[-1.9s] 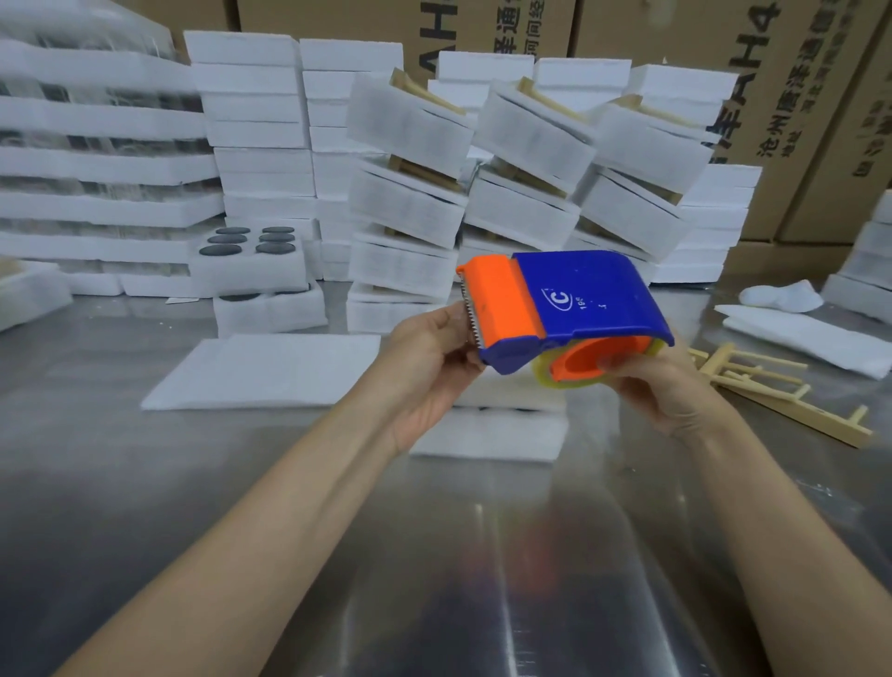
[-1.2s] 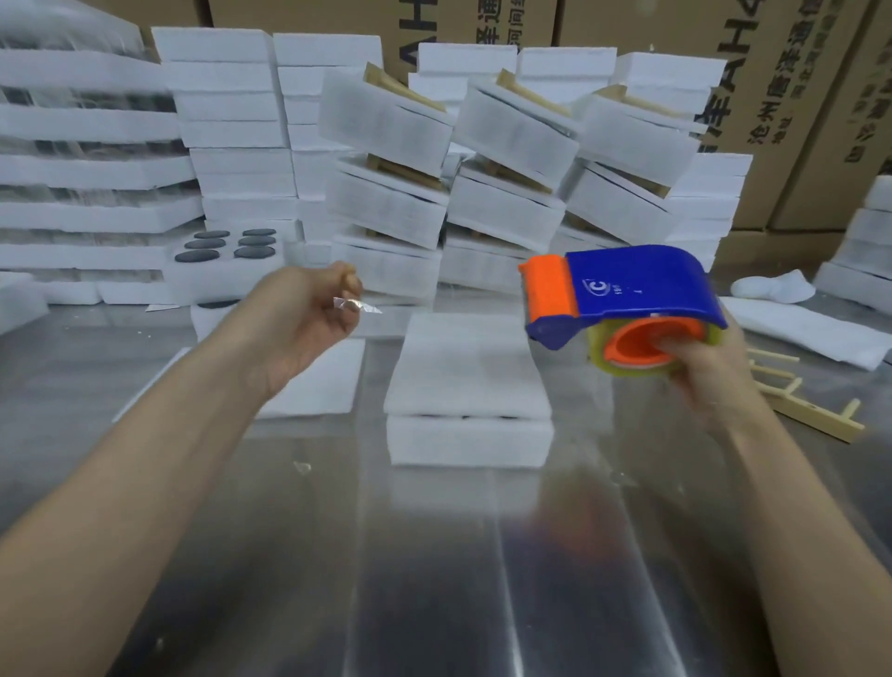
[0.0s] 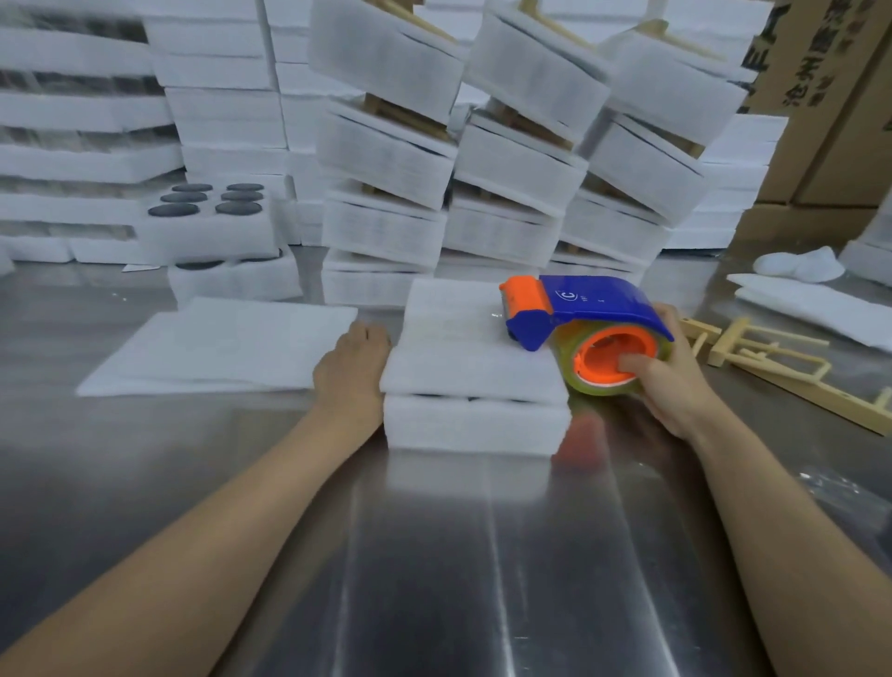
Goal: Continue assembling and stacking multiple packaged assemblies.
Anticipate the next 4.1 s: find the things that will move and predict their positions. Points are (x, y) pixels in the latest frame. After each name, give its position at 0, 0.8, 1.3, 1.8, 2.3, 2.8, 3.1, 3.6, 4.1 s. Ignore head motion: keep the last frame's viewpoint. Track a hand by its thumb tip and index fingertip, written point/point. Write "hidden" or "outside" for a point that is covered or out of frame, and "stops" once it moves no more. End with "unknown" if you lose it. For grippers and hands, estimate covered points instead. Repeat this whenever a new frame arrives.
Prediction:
blue and orange tape dispenser: (588, 331) (615, 324) (675, 345) (655, 333) (640, 330) (689, 281) (735, 343) (736, 350) (736, 350)
left hand: (387, 366)/(381, 354) (484, 297)/(462, 280) (513, 298)/(504, 291) (561, 331)/(546, 322) (563, 332)/(545, 331) (553, 323)/(547, 324) (537, 343)/(535, 325) (419, 249)/(416, 247) (431, 332)/(423, 291)
right hand: (611, 366)/(625, 310) (666, 350)/(668, 284) (722, 365)/(721, 315) (721, 334)/(703, 280) (705, 327)/(692, 267) (756, 287)/(757, 246) (754, 336)/(766, 355) (625, 288)/(625, 269) (537, 312)/(502, 327)

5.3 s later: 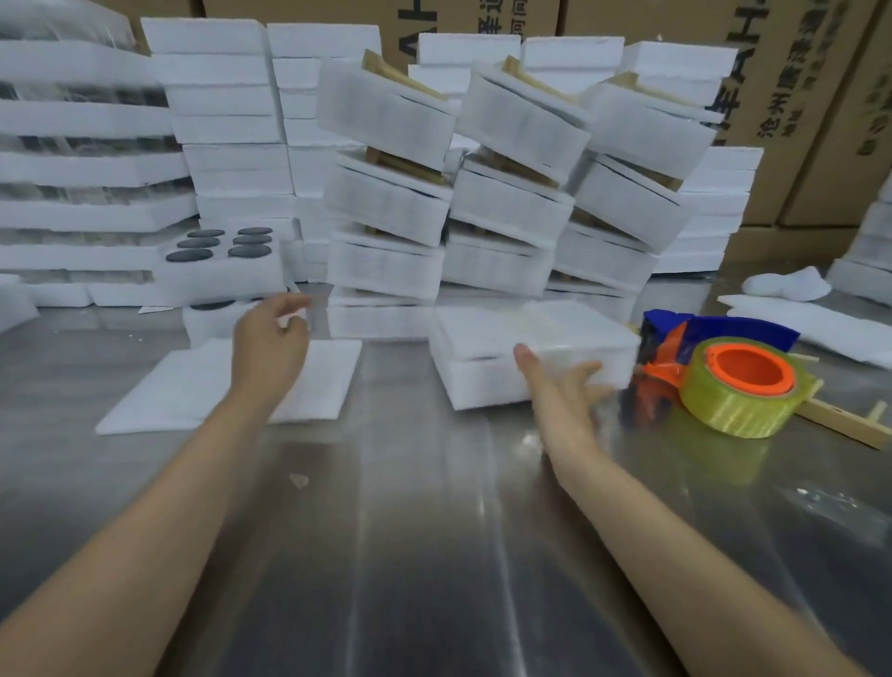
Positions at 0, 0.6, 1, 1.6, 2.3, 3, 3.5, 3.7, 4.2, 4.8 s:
white foam box with lid: (532, 352) (516, 335) (522, 354) stops
foam tray with six cups: (220, 265) (235, 263) (233, 248) (391, 421) (390, 444) (372, 501) stops
white foam sheet: (209, 382) (209, 382) (209, 382) (209, 382) (241, 376) (397, 410) (376, 394) (378, 397) (377, 401) hidden
left hand: (293, 323)/(313, 301) (226, 296)/(221, 254) (208, 283)/(226, 243) (321, 345)/(343, 352) (160, 386)/(220, 350) (309, 382)/(308, 363) (328, 386)/(343, 362) (337, 394)/(348, 362) (340, 395)/(330, 352) unknown
right hand: (521, 346)/(598, 363) (507, 366)/(522, 322) (506, 369)/(520, 327) (478, 393)/(454, 382) (468, 410)/(485, 455) (451, 407)/(430, 389) (423, 393)/(430, 353) (431, 396)/(437, 359) (435, 403)/(422, 369) unknown

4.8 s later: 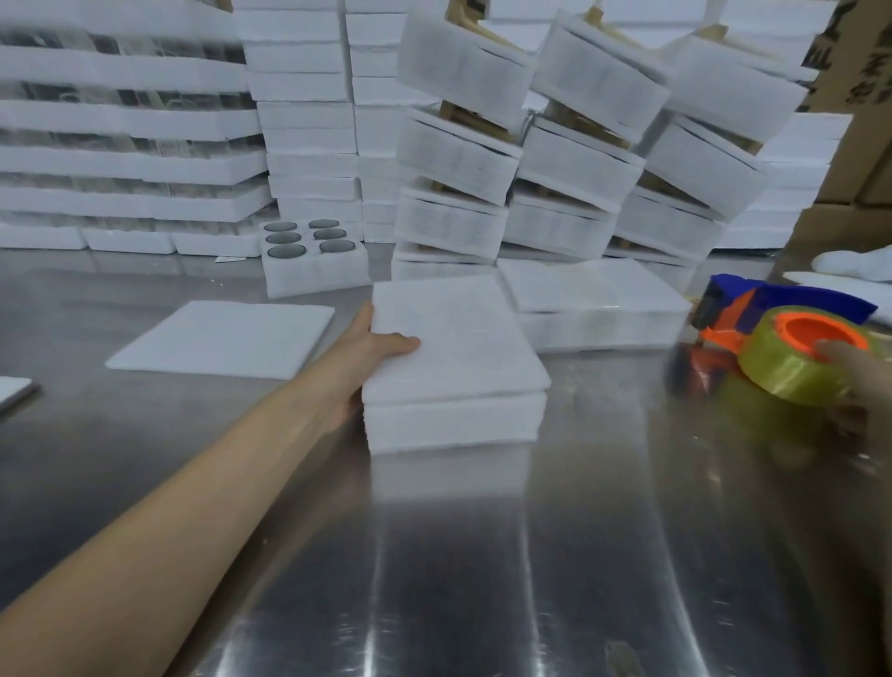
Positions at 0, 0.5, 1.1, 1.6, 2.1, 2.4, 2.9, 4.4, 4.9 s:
blue and orange tape dispenser: hidden hidden hidden (541, 291) (574, 281) (576, 279) (575, 286) (586, 272) (723, 214)

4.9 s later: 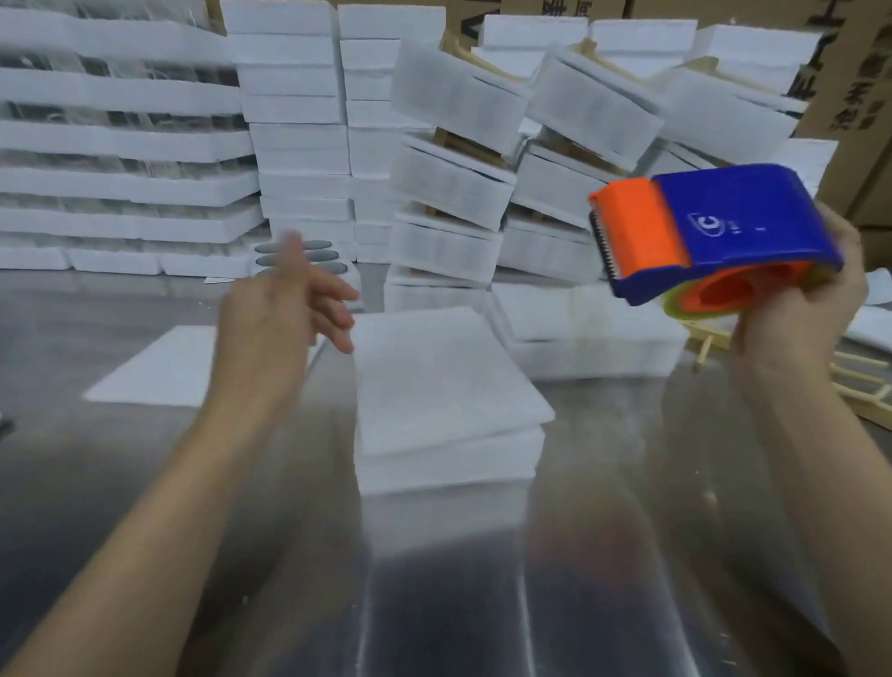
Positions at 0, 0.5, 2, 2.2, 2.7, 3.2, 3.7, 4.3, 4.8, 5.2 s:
blue and orange tape dispenser: (716, 240) (651, 269) (654, 247) (590, 301) (582, 308) (589, 311) (557, 313) (552, 347) (549, 353) (547, 359)
foam tray with six cups: (449, 462) (449, 462) (449, 462) (449, 462) (449, 462) (449, 462) (449, 462) (449, 462) (449, 462) (399, 456)
white foam sheet: (443, 377) (440, 384) (441, 377) (441, 377) (441, 377) (441, 377) (441, 377) (441, 377) (441, 377) (420, 373)
left hand: (288, 228)/(351, 290) (416, 369)/(408, 351) (395, 316)/(414, 292) (335, 292)/(330, 283) (337, 314)/(333, 311) (344, 317)/(341, 311) (315, 316)/(300, 312) (357, 391)/(341, 351) (490, 391)/(474, 375) (530, 451)/(533, 461)
right hand: (768, 212)/(804, 191) (660, 287)/(689, 241) (632, 303)/(661, 248) (617, 298)/(655, 262) (604, 313)/(635, 275) (612, 311)/(643, 278) (593, 308)/(618, 269) (592, 372)/(601, 325) (589, 378)/(598, 329) (589, 386)/(595, 333)

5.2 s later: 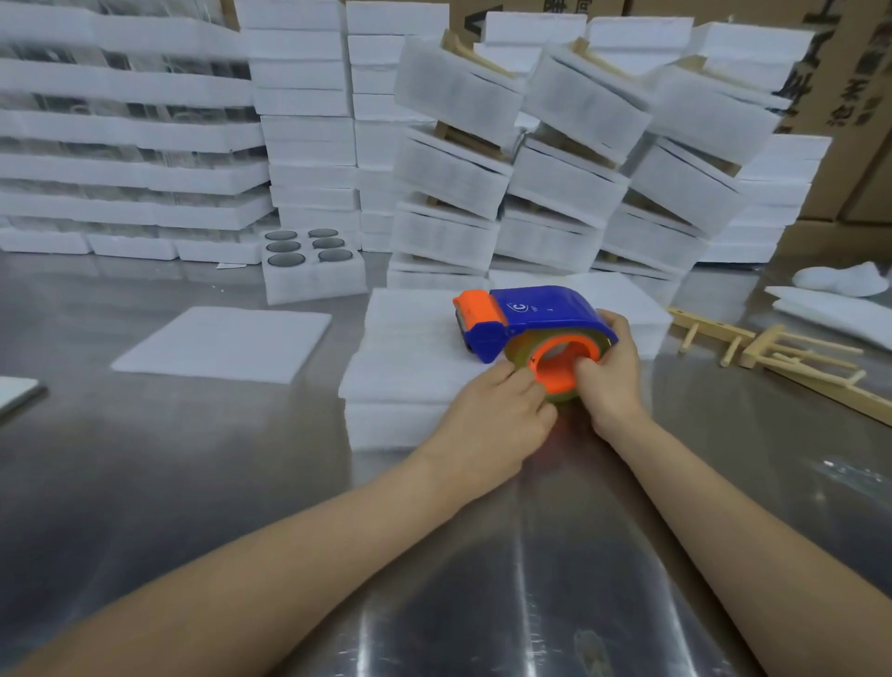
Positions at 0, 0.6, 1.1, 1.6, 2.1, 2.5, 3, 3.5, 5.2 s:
blue and orange tape dispenser: (537, 339) (522, 350) (630, 367) (618, 363) (580, 355) (585, 361) (734, 390) (722, 401) (722, 401)
foam tray with six cups: (397, 422) (346, 411) (430, 424) (430, 424) (430, 424) (430, 424) (430, 424) (430, 424) (430, 361)
white foam sheet: (418, 349) (372, 343) (402, 339) (402, 339) (402, 339) (402, 339) (402, 339) (402, 339) (427, 335)
left hand: (517, 419)/(519, 429) (478, 411)/(447, 303) (469, 392)/(439, 321) (498, 322)/(493, 328) (499, 344)/(501, 348) (509, 340)/(505, 343) (487, 341)/(485, 330) (369, 270)/(377, 265) (346, 317)/(365, 325)
right hand: (576, 365)/(582, 316) (570, 368)/(590, 305) (677, 380)/(683, 317) (678, 382)/(677, 312) (652, 366)/(630, 282) (655, 360)/(631, 287) (770, 373)/(815, 390) (602, 302)/(583, 280) (467, 304)/(455, 307)

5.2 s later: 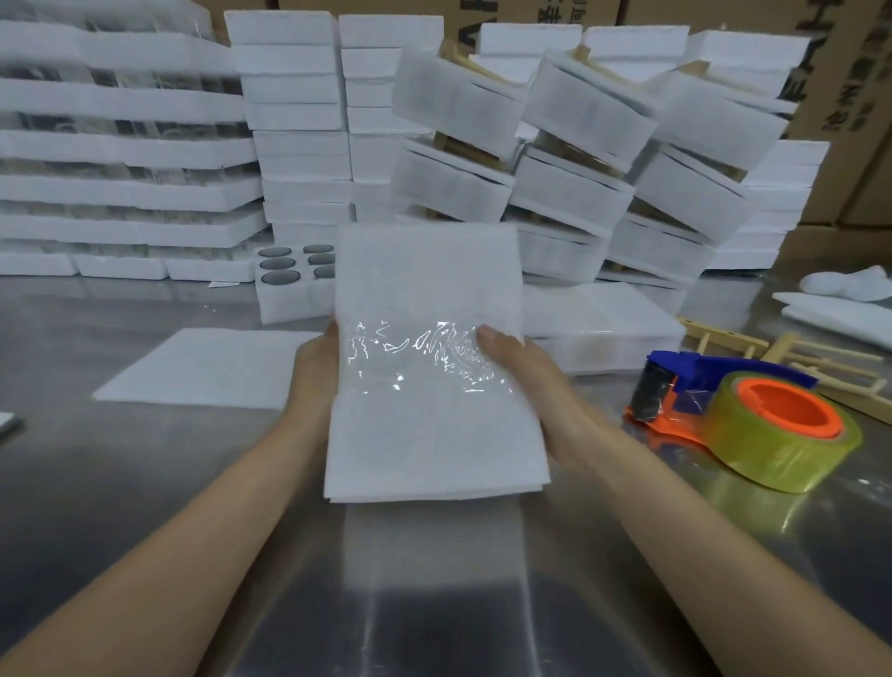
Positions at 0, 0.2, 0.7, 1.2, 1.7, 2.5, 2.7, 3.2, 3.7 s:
foam tray with six cups: (436, 384) (471, 300) (625, 297) (614, 295) (620, 302) stops
foam tray with six cups: (298, 282) (298, 282) (307, 278) (316, 285) (397, 358) (418, 394) (419, 394) (427, 392) (430, 430)
white foam sheet: (433, 356) (474, 272) (626, 256) (615, 255) (621, 261) stops
white foam sheet: (209, 368) (209, 368) (209, 368) (209, 368) (209, 368) (255, 412) (251, 393) (334, 281) (424, 359)
left hand: (345, 337)/(364, 345) (338, 336)/(350, 361) (338, 316)/(334, 296) (330, 296)/(320, 277) (421, 389)/(424, 378) (236, 384)/(172, 368) (219, 365)/(170, 335) (286, 295)/(292, 284) (373, 368)/(382, 347)
right hand: (476, 323)/(460, 324) (539, 260)/(552, 248) (571, 339)/(641, 265) (557, 358)/(590, 292) (546, 352)/(559, 293) (463, 436)/(488, 415) (463, 433)/(486, 412) (471, 373)/(485, 399) (482, 345)/(476, 340)

